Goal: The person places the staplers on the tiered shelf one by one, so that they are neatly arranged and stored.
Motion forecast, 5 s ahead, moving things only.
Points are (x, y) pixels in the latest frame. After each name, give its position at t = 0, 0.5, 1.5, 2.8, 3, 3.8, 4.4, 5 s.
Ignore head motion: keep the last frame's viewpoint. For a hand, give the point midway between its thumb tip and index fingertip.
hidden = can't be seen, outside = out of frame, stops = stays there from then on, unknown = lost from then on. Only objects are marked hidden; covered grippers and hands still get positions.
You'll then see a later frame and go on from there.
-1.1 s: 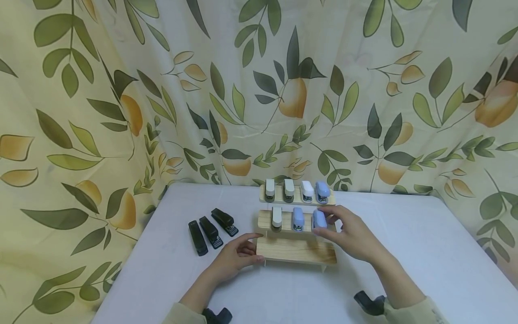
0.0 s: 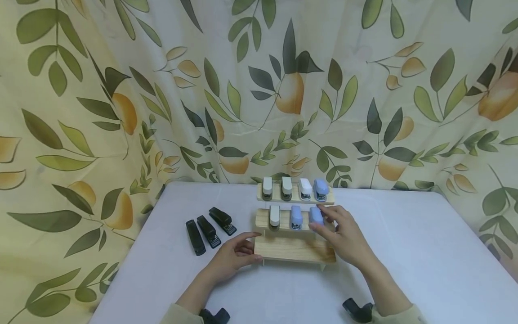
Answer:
right hand: (322, 214) (324, 214) (327, 220) (341, 237) (339, 241) (333, 250) stops

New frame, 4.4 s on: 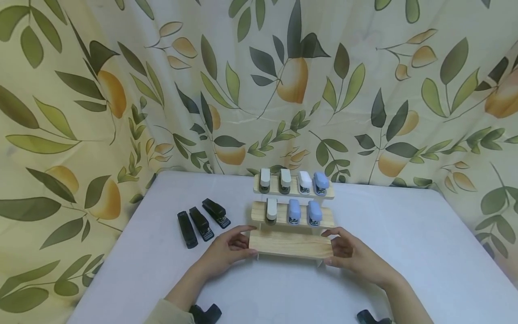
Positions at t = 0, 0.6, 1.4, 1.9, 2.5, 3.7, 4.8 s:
left hand: (265, 239) (264, 239) (262, 238) (256, 233) (240, 208) (223, 203) (223, 206)

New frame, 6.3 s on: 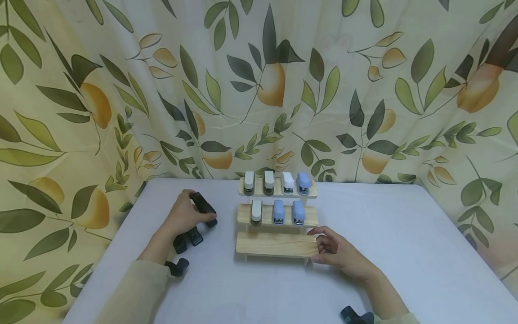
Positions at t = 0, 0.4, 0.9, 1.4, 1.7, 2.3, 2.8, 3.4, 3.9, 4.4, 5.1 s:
black stapler: (204, 208) (204, 206) (205, 207) (206, 209) (208, 209) (214, 216) (218, 226) (221, 231) (225, 233) (229, 238) (234, 246)
left hand: (214, 202) (214, 200) (214, 201) (215, 202) (216, 203) (222, 212) (227, 219) (231, 223) (235, 226) (240, 230) (246, 238)

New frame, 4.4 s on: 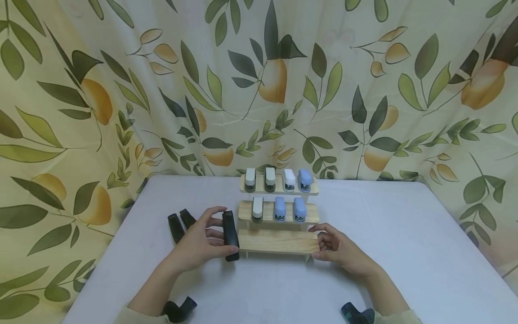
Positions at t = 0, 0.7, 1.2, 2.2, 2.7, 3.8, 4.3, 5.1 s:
black stapler: (231, 235) (235, 243) (242, 248) (258, 251) (260, 251) (272, 251) (279, 249) (291, 247)
left hand: (242, 227) (247, 235) (253, 238) (271, 241) (272, 241) (282, 240) (289, 238) (298, 235)

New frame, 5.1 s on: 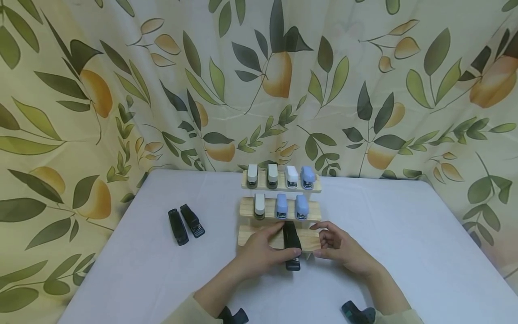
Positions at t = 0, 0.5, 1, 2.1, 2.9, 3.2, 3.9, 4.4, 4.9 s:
black stapler: (292, 245) (299, 244) (303, 245) stops
left hand: (300, 233) (307, 233) (312, 233) (312, 235) (309, 237) (299, 243) (266, 246) (246, 234) (225, 219)

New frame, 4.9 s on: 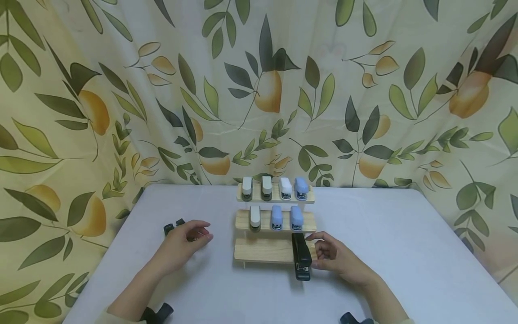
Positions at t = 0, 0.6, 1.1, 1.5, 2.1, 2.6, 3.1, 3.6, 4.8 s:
black stapler: (181, 223) (181, 223) (181, 223) (181, 223) (188, 234) (188, 233) (190, 231) (192, 229) (197, 227)
left hand: (221, 231) (205, 222) (197, 222) (194, 224) (194, 224) (194, 224) (197, 224) (202, 224) (208, 224)

